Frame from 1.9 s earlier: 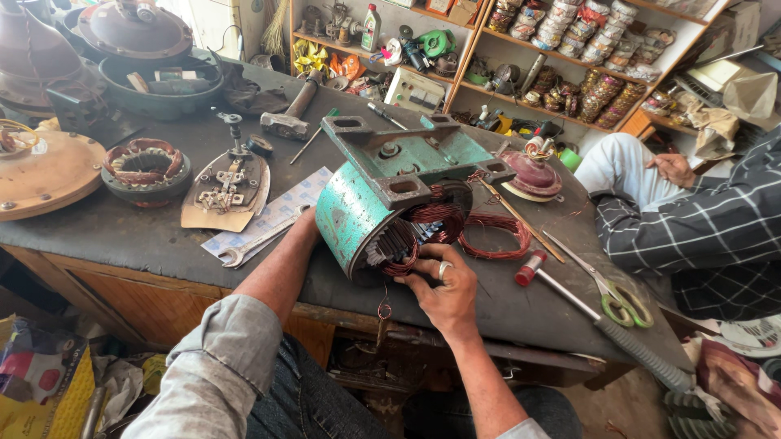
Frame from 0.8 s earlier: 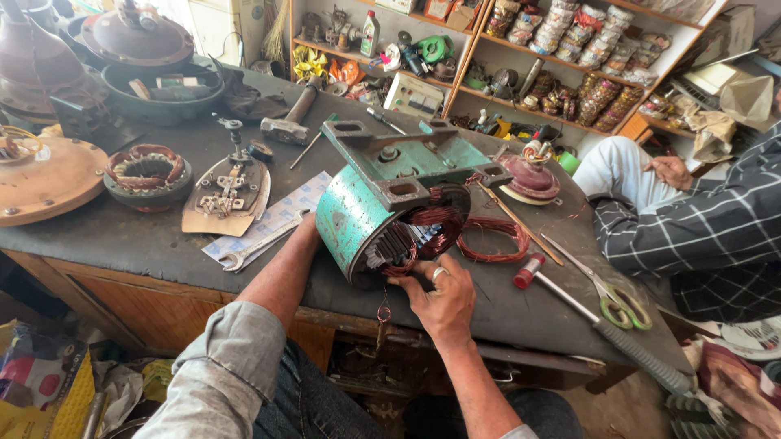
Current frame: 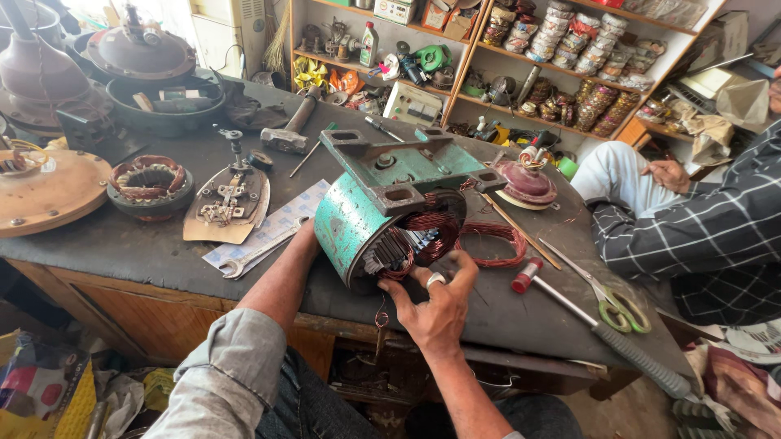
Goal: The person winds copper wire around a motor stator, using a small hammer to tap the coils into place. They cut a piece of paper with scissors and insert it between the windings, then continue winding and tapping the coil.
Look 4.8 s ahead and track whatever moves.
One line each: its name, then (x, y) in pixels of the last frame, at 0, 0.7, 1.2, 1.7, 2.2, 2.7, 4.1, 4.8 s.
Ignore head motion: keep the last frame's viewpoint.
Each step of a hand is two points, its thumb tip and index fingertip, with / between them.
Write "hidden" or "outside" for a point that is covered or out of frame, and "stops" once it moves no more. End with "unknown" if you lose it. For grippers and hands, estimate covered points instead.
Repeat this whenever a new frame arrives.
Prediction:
teal motor stator with copper windings: (393, 210) (394, 210) (392, 209) (393, 210) (398, 208) (395, 208) (414, 226) (403, 228)
left hand: (365, 200)/(376, 193) (370, 198)/(383, 197) (365, 188)/(378, 179) (373, 206)/(383, 191) (380, 220)/(390, 200) (375, 199)/(384, 184) (377, 218)/(387, 201) (366, 221)/(380, 216)
right hand: (382, 284)/(413, 271) (384, 286)/(406, 270) (384, 285)/(421, 243) (377, 288)/(409, 233) (379, 287)/(409, 235) (381, 287)/(410, 236) (390, 295)/(422, 249) (416, 303)/(415, 260)

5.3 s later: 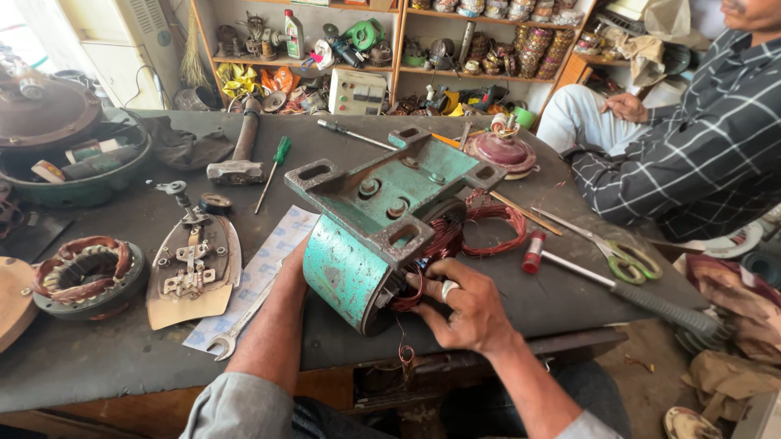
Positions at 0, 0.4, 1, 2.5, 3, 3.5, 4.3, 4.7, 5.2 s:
right hand: (420, 309)/(411, 276) (411, 311)/(415, 290) (411, 311)/(411, 293) (409, 310)/(420, 260) (408, 315)/(412, 257) (411, 309)/(412, 274) (403, 309)/(416, 286) (401, 306)/(416, 279) (406, 312)/(414, 257)

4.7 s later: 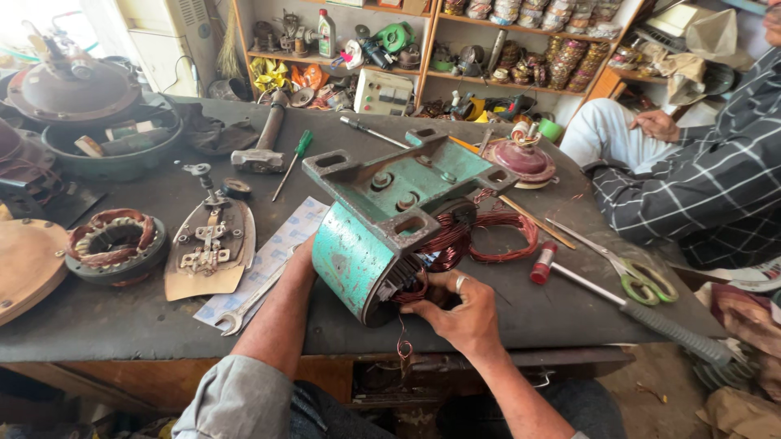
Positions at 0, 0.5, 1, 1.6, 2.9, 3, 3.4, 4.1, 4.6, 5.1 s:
left hand: (362, 226)/(371, 216) (366, 225)/(371, 204) (369, 226)/(374, 208) (352, 230)/(358, 218) (358, 235)/(366, 222) (356, 234)/(364, 218) (351, 232)/(357, 215) (354, 235)/(361, 222) stops
right hand: (405, 305)/(422, 279) (409, 311)/(422, 258) (419, 301)/(423, 271) (418, 303)/(424, 276) (412, 307)/(425, 277) (413, 309)/(425, 278) (416, 310)/(428, 272) (415, 313)/(422, 264) (418, 309)/(417, 276) (424, 306)/(420, 283)

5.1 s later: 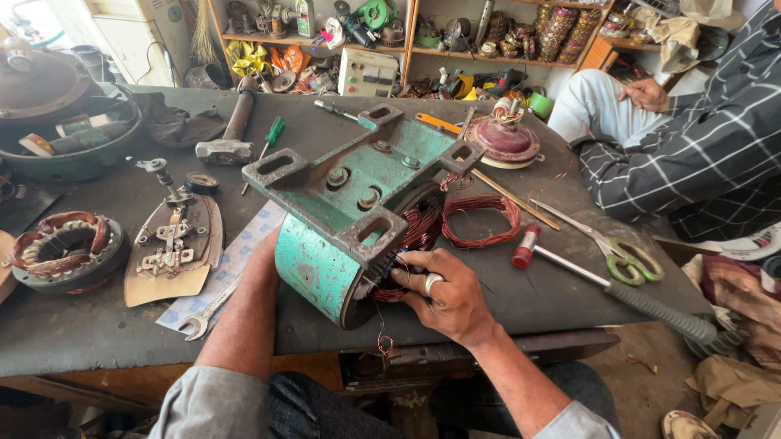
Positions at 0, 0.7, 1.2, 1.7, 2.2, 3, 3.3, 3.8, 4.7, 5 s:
green-handled scissors: (605, 244) (605, 244) (605, 244) (605, 244) (605, 244) (604, 241) (566, 274) (485, 342) (326, 416) (274, 398)
long white and blue paper strip: (226, 266) (226, 266) (226, 266) (226, 266) (226, 266) (226, 266) (226, 266) (215, 256) (173, 303) (197, 285)
silver open-ended wrench: (222, 299) (222, 299) (222, 299) (222, 299) (222, 299) (222, 299) (222, 299) (232, 263) (235, 257) (250, 245)
left hand: (328, 224)/(336, 211) (327, 218)/(334, 203) (327, 217)/(334, 200) (316, 224)/(322, 213) (314, 226)/(315, 219) (293, 218)/(288, 213) (172, 303)/(162, 297) (238, 297)/(231, 289) (174, 336)/(162, 339) (169, 331)/(148, 328)
right hand: (401, 296)/(395, 273) (398, 291)/(394, 271) (396, 296)/(393, 274) (398, 294)/(393, 278) (396, 295)/(392, 281) (604, 253)/(609, 232) (616, 254)/(627, 246) (490, 336)/(474, 329) (368, 420)/(334, 434) (295, 402)/(296, 426)

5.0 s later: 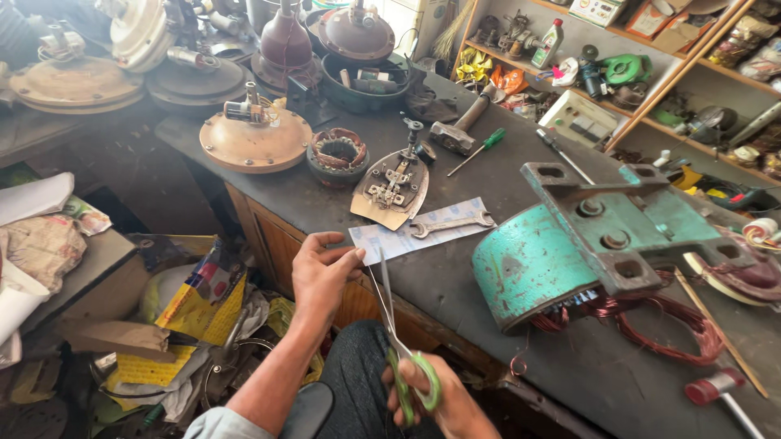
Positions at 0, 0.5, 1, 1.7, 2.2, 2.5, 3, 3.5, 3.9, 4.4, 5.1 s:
green-handled scissors: (398, 345) (385, 305) (390, 304) (388, 301) (390, 313) (374, 305) (369, 312) outside outside outside outside
long white and blue paper strip: (420, 230) (419, 228) (423, 226) (422, 225) (425, 230) (434, 240) (446, 239) stops
small white paper piece: hidden hidden hidden hidden hidden hidden (305, 237) (392, 244) outside hidden hidden
left hand: (357, 248)/(343, 237) (352, 245)/(346, 237) (348, 246)/(344, 237) (349, 244)/(345, 235) (343, 252)/(339, 240) (327, 250)/(329, 242) (314, 238)/(316, 235) (387, 267)/(386, 258) outside outside (508, 58)/(514, 31)
right hand: (410, 360)/(391, 378) (381, 324)/(379, 342) (382, 326)/(387, 339) (377, 320)/(384, 327) (373, 331)/(382, 332) (358, 326)/(365, 328) (360, 335)/(368, 335) outside outside (780, 351)/outside outside/(342, 424)

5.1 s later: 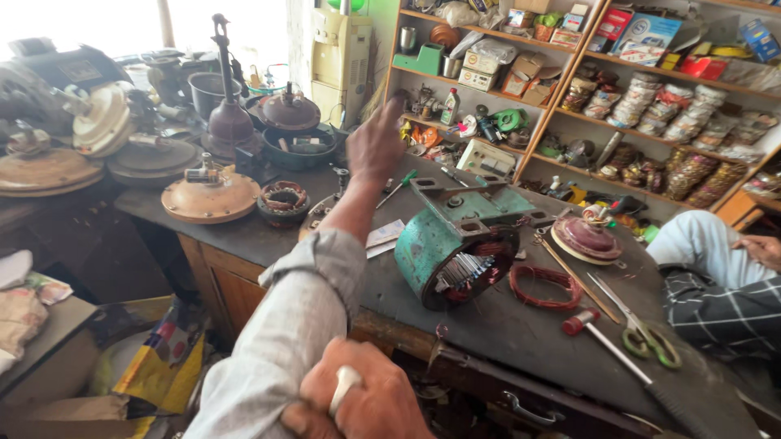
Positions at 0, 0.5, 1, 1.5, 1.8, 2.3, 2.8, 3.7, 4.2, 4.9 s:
teal motor stator with copper windings: (459, 240) (459, 240) (459, 240) (459, 240) (459, 240) (459, 240) (458, 249) (456, 243) (449, 241) (434, 244)
small white paper piece: hidden (363, 187) (442, 339) (472, 331) (471, 330) (473, 294) (472, 293) hidden hidden hidden
left hand: (393, 119)/(393, 102) (354, 203)/(351, 196) (451, 347)/(447, 315) (477, 337)/(475, 321) (471, 332)/(472, 320) (412, 202)/(413, 196) (432, 254)/(442, 248) (432, 238)/(440, 236) (416, 239)/(422, 235) (386, 230)/(394, 226)
right hand: (328, 390)/(303, 390) (382, 385)/(373, 354) (453, 357)/(455, 323) (486, 340)/(487, 322) (480, 341)/(483, 323) (479, 298)/(483, 290) (470, 295)/(475, 288) (467, 290)/(472, 291) (460, 287)/(463, 291) (474, 301)/(468, 281)

